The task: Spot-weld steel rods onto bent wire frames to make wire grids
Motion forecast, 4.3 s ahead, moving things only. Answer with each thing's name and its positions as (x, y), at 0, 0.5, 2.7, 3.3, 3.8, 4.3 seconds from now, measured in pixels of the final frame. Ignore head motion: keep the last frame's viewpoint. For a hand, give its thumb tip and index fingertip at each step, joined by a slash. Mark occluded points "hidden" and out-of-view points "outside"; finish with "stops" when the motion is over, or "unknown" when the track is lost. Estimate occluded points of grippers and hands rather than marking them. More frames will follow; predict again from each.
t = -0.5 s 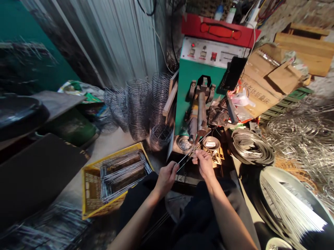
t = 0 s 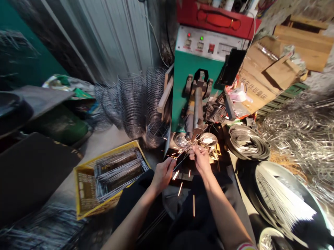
rectangular bent wire frame: (186, 153) (191, 147) hidden hidden hidden hidden
rectangular bent wire frame: hidden hidden (154, 221) (149, 183) (150, 194) (162, 205)
left hand: (175, 161)/(175, 167) (180, 154)/(179, 160) (115, 224)/(118, 232) (111, 182)/(115, 180) (122, 186)/(121, 182) (155, 234)/(150, 244)
right hand: (192, 146)/(192, 149) (198, 142)/(198, 150) (177, 193)/(180, 192) (187, 176)/(187, 177) (183, 200)/(186, 202) unknown

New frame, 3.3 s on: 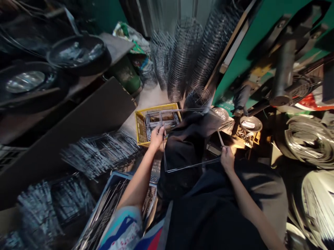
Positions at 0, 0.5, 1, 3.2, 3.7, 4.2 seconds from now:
rectangular bent wire frame: (190, 139) (191, 147) (202, 158) hidden hidden (234, 166)
straight steel rod: hidden hidden hidden hidden (324, 204) (274, 175)
left hand: (165, 127)/(167, 127) (171, 133)/(170, 130) (196, 173)/(190, 177) unknown
right hand: (224, 147)/(222, 148) (220, 163)/(219, 165) unknown

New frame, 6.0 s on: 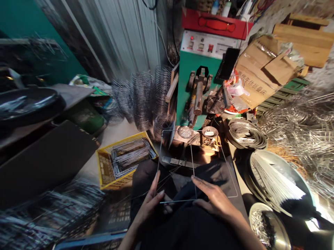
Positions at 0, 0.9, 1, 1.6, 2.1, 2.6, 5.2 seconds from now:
rectangular bent wire frame: (196, 167) (196, 161) (196, 161) (197, 157) (191, 123) (188, 111) (196, 145)
straight steel rod: (193, 163) (198, 163) (197, 162) (198, 160) (192, 123) (188, 111) hidden
right hand: (197, 201)/(190, 178) (204, 198)/(196, 175) (204, 197)/(195, 175) (201, 195)/(196, 173) (198, 144)/(199, 133) (198, 126)/(199, 120) (217, 149)/(215, 151)

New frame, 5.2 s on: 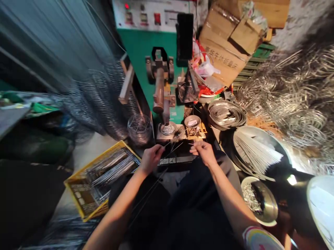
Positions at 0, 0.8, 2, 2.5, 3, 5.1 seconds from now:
rectangular bent wire frame: (171, 147) (169, 137) (157, 135) (157, 134) (156, 133) hidden
short steel pin: (191, 144) hidden (164, 134) (164, 129) (163, 128) hidden
left hand: (165, 148)/(165, 152) (165, 144)/(165, 148) (148, 151)/(151, 154) (148, 147)/(151, 150) (148, 144)/(151, 147) (120, 227)/(122, 221)

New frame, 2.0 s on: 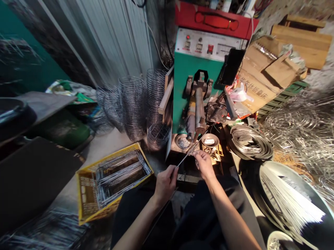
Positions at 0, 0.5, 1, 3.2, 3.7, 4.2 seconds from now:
rectangular bent wire frame: (158, 220) (158, 220) (158, 220) (158, 220) (165, 206) (172, 193)
left hand: (177, 169)/(178, 173) (178, 164)/(179, 167) (179, 161)/(180, 165) outside/(130, 246) unknown
right hand: (193, 152)/(195, 157) (194, 148)/(196, 153) (195, 146)/(195, 150) (263, 178)/(265, 184) (286, 205)/(290, 209) (292, 207)/(289, 206)

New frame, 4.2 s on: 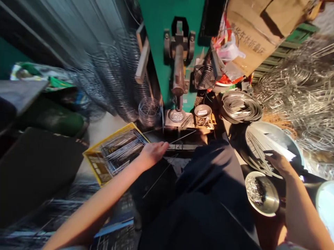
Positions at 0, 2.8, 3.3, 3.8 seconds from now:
rectangular bent wire frame: (163, 154) (188, 150) (189, 148) (182, 118)
straight steel rod: hidden (186, 151) (187, 149) (182, 124)
right hand: (266, 153)/(264, 153) (196, 188)/(185, 168) (197, 184)/(186, 166) (185, 148)/(183, 132)

